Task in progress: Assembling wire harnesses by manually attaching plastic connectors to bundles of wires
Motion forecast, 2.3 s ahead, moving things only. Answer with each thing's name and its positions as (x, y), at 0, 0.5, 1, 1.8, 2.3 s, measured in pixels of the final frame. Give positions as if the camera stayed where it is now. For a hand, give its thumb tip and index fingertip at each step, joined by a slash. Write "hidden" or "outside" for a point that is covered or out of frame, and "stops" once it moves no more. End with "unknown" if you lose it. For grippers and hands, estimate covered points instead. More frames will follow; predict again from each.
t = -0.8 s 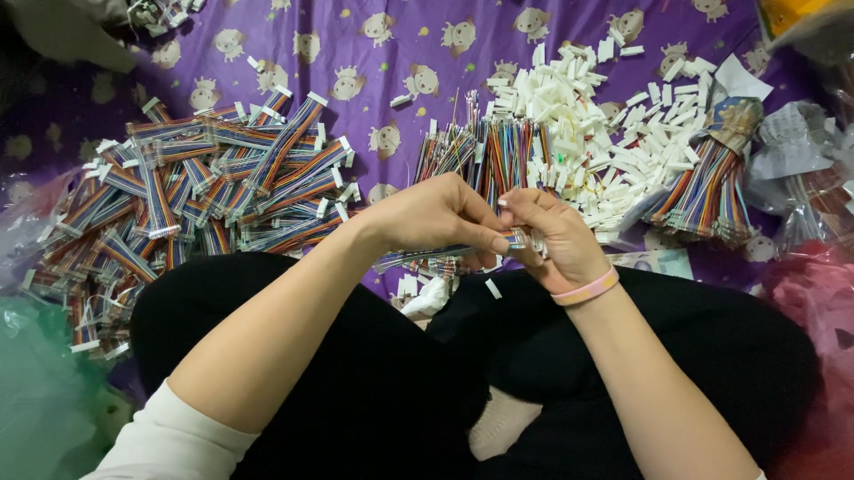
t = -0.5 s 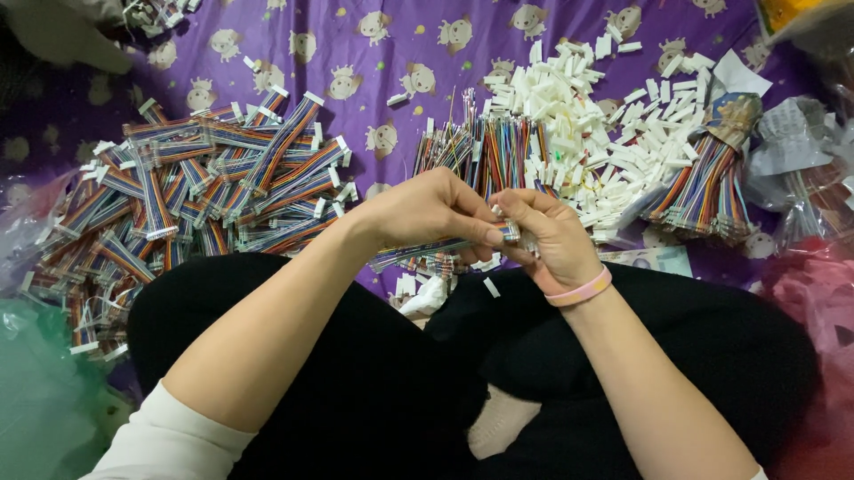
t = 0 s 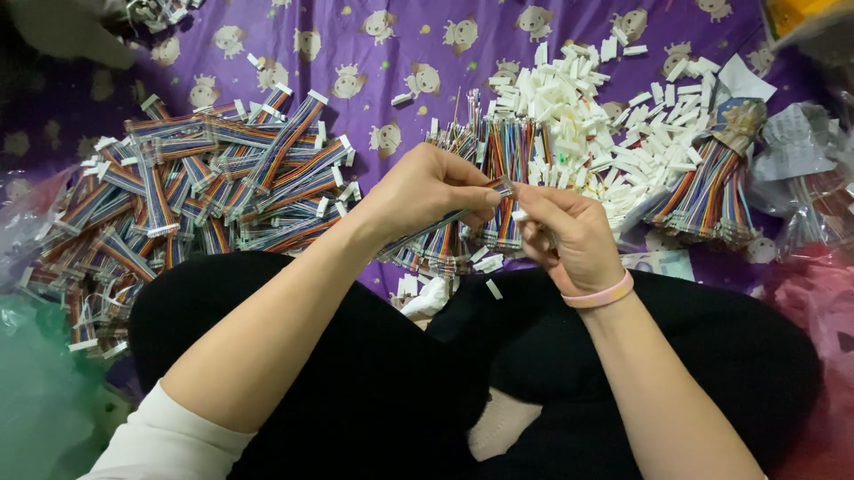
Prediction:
rainbow ribbon cable: (435, 224) (436, 242) (431, 247) (423, 247) (418, 253)
small white plastic connector: (519, 215) (514, 200) (507, 222) (502, 234) (496, 239)
left hand: (499, 200)/(500, 197) (508, 221)/(511, 224) (502, 240)/(500, 243) (486, 251)/(482, 249) (478, 251)/(477, 250)
right hand: (521, 192)/(509, 189) (520, 189)/(502, 186) (512, 224)/(499, 214) (507, 236)/(495, 223) (497, 240)/(488, 225)

